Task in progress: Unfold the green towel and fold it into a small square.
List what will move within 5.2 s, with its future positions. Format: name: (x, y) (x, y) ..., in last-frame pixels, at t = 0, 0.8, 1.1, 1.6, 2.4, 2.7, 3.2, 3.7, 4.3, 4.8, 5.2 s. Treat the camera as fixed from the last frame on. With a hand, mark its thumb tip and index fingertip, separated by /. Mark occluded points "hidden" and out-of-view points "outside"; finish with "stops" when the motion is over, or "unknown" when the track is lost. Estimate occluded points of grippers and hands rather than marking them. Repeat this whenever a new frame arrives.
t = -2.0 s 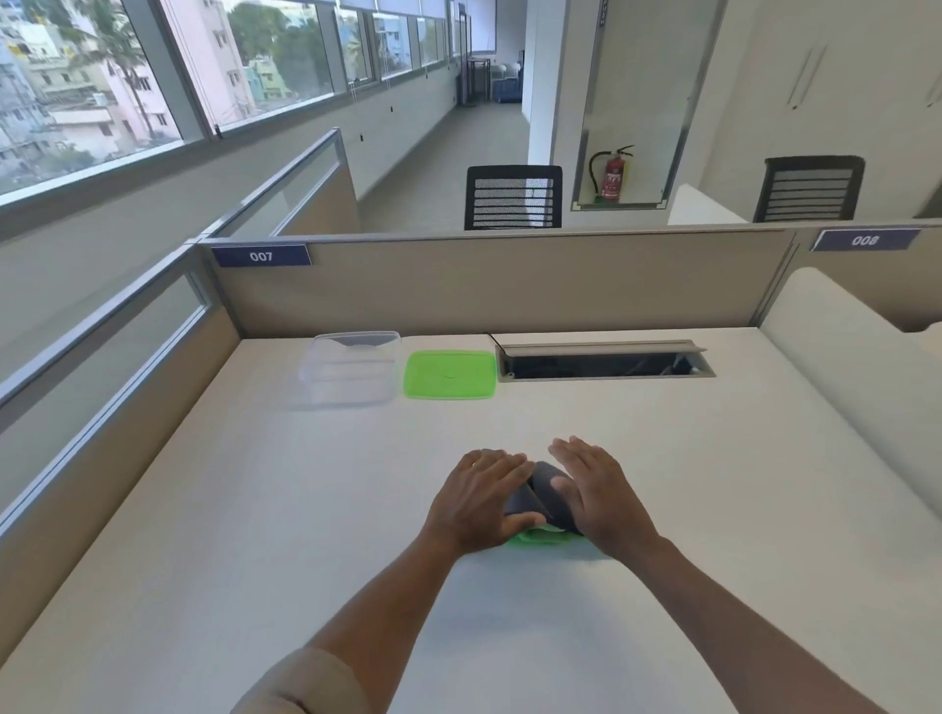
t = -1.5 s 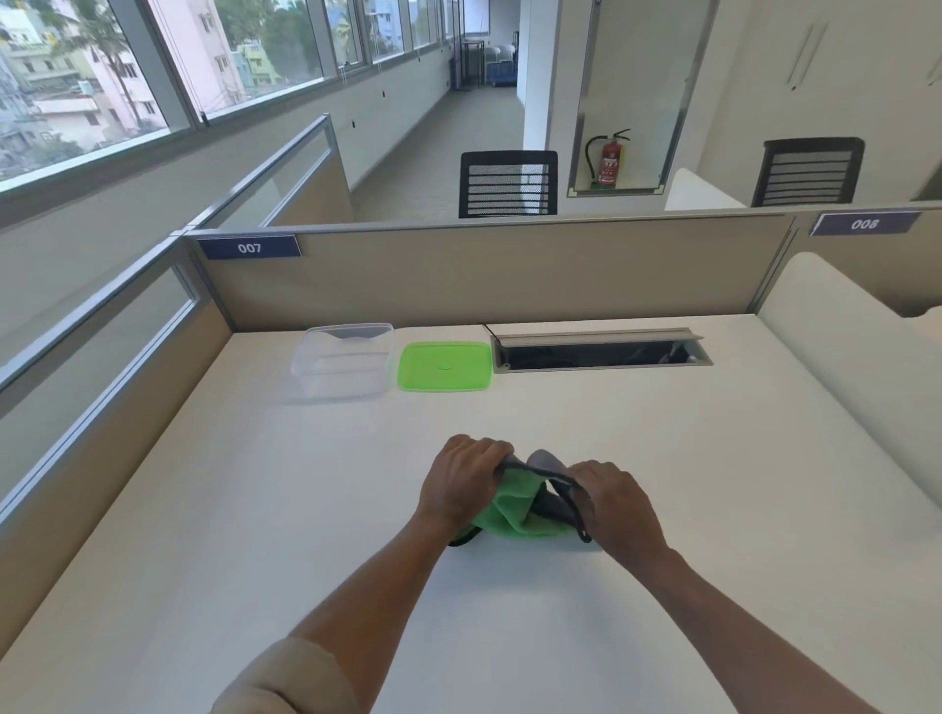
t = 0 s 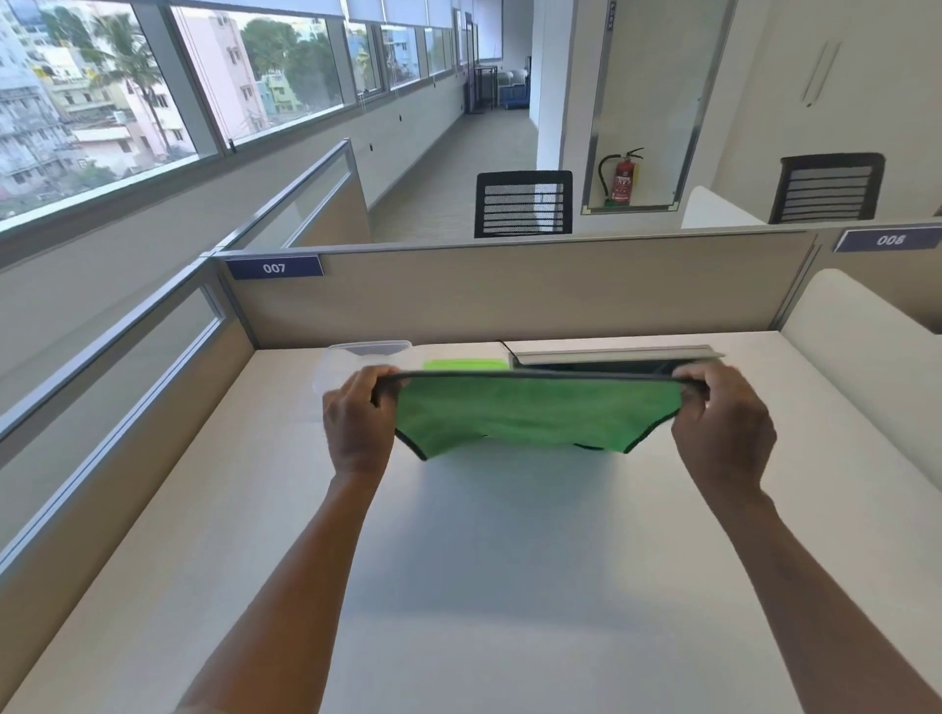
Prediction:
green towel with black trim: (533, 409) (512, 513) (511, 499) (510, 495) (514, 497) (512, 498) (500, 497) (522, 490) (552, 492) stops
left hand: (396, 388)/(394, 384) (386, 472)/(393, 470) (397, 452)/(401, 448) (407, 446)/(407, 447) (423, 458)/(403, 466) (420, 464)/(404, 472) (406, 459)/(396, 462) (459, 413)/(448, 410) (566, 421)/(552, 413) (597, 444)/(590, 442) (583, 475)/(577, 451)
right hand: (694, 401)/(684, 386) (636, 482)/(650, 488) (620, 456)/(632, 459) (611, 450)/(619, 452) (433, 511)/(442, 498) (404, 558)/(412, 526) (415, 521)/(409, 509) (451, 501)/(451, 494) (583, 514)/(581, 503) (619, 541)/(625, 527) (597, 551)/(596, 508)

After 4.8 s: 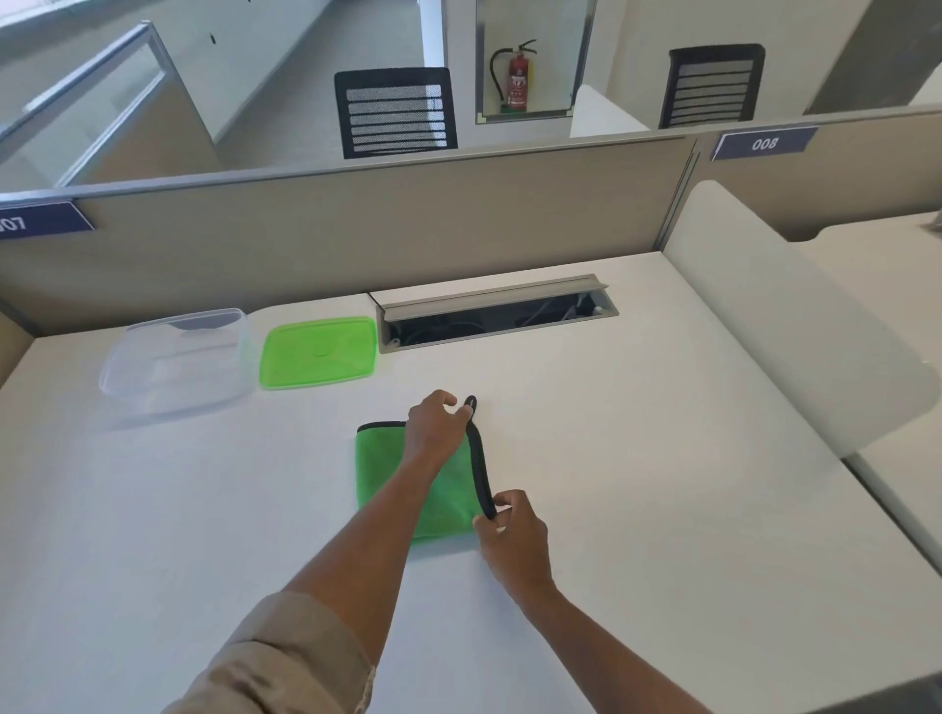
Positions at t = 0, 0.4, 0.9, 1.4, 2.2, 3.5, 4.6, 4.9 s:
green towel with black trim: (427, 480) (423, 478) (420, 486) (420, 479) (415, 475) (416, 439) (414, 444) (406, 457)
left hand: (464, 413)/(459, 411) (448, 454)/(444, 425) (420, 511)/(398, 466) (397, 555)/(401, 524) (379, 538)/(386, 501) (362, 420)/(349, 441) (352, 427)/(350, 462) (341, 440)/(345, 469)
right hand: (487, 525)/(495, 506) (464, 541)/(462, 492) (459, 552)/(452, 499) (466, 538)/(449, 508) (479, 497)/(464, 482) (462, 408)/(471, 406) (455, 414)/(478, 430) (448, 425)/(472, 441)

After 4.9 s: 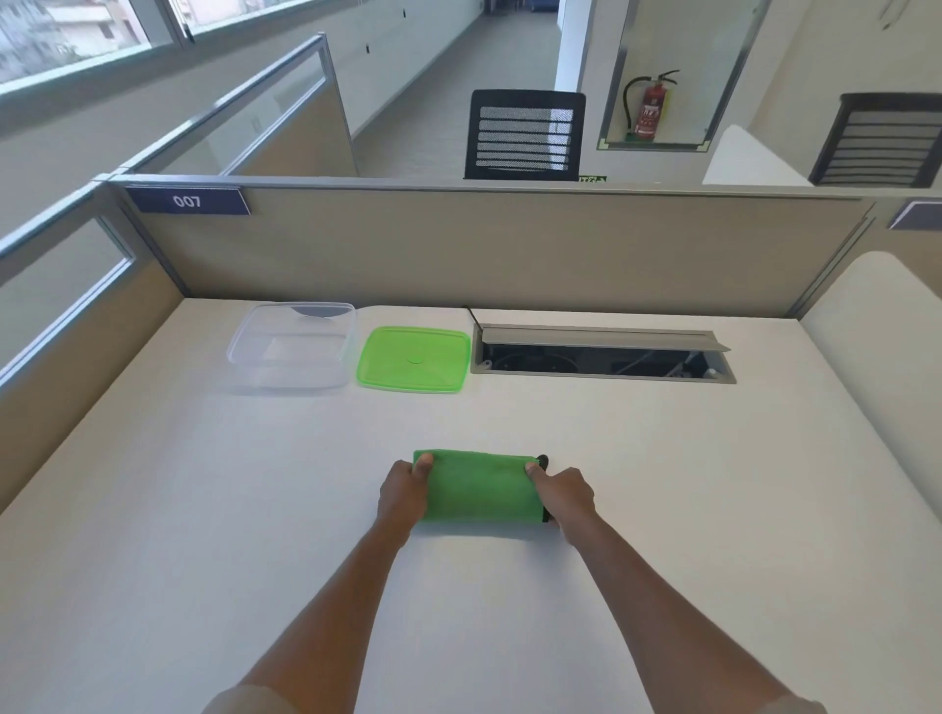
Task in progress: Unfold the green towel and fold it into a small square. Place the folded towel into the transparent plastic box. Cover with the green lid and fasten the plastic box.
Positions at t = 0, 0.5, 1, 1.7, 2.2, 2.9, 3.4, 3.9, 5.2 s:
green towel with black trim: (480, 487) (459, 496) (398, 454) (291, 330) (291, 319) (291, 343) (292, 344) (281, 340) (281, 340)
left hand: (421, 455)/(419, 484) (397, 470)/(391, 477) (335, 444)/(334, 437) (237, 317)/(235, 317) (246, 307)/(244, 305) (249, 332)/(249, 313) (258, 335)/(246, 321) (263, 321)/(267, 318) (353, 426)/(368, 406)
right hand: (529, 465)/(550, 487) (510, 471)/(518, 498) (456, 432)/(459, 457) (338, 311)/(345, 330) (327, 303)/(344, 307) (342, 335)/(340, 316) (337, 335)/(339, 321) (353, 322)/(361, 317) (467, 406)/(456, 394)

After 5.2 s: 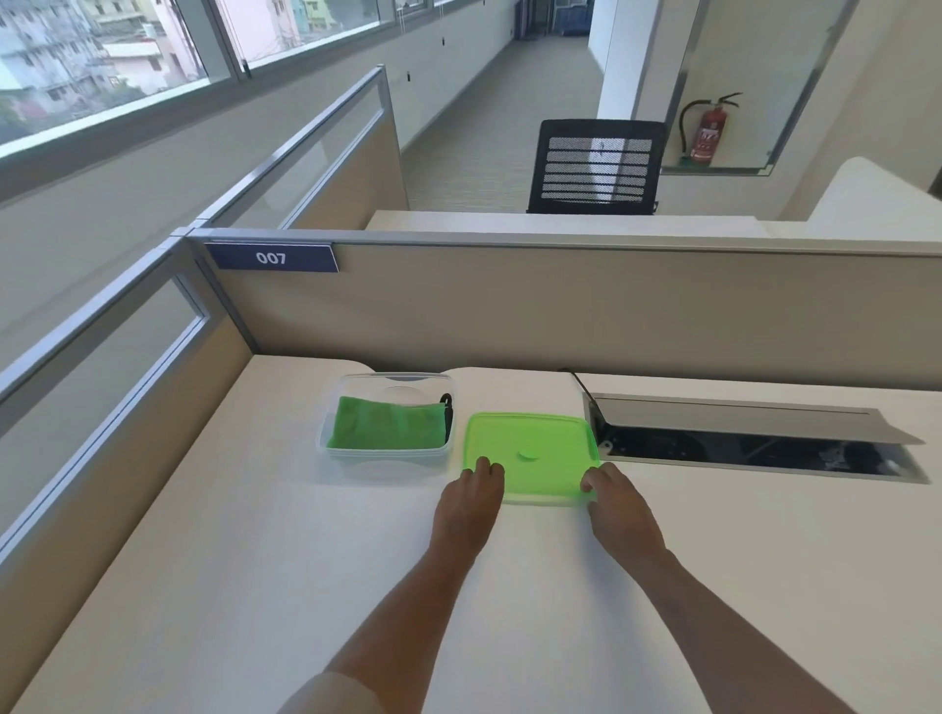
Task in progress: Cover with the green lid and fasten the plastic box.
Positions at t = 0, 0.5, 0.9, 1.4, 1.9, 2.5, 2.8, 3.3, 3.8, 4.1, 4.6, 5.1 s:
green plastic lid: (531, 456) (548, 455) (527, 439) (446, 399) (407, 401) (401, 415) stops
left hand: (470, 537)/(489, 515) (475, 478)/(490, 468) (469, 438)/(462, 404) (379, 437)/(351, 389) (336, 421)/(316, 391) (333, 422)/(318, 399) (335, 421)/(321, 397) (330, 420)/(321, 386) stops
right hand: (603, 512)/(588, 496) (615, 479)/(614, 472) (610, 437)/(615, 433) (523, 380)/(536, 378) (442, 405)/(471, 372) (436, 417)/(458, 390) (442, 410)/(458, 386) (450, 403)/(457, 376) (455, 419)/(458, 372) (456, 419)/(459, 374) (452, 411)/(459, 376) (448, 405)/(458, 378)

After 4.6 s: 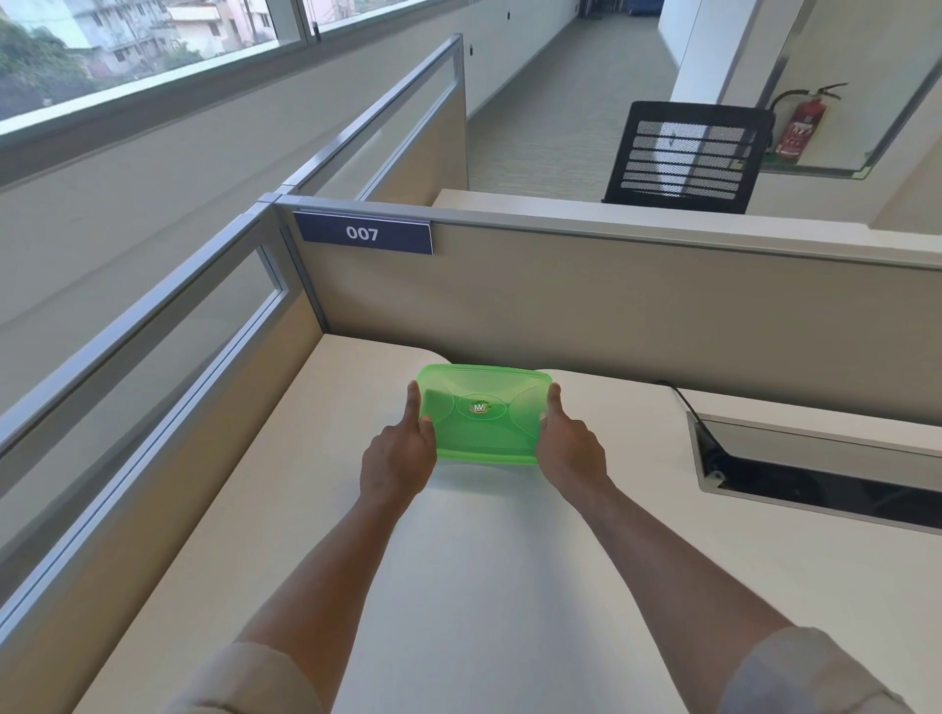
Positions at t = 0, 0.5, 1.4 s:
left hand: (420, 415)/(408, 379) (422, 413)/(407, 377) (475, 417)/(460, 380)
right hand: (551, 422)/(558, 383) (547, 415)/(557, 384) (497, 420)/(515, 384)

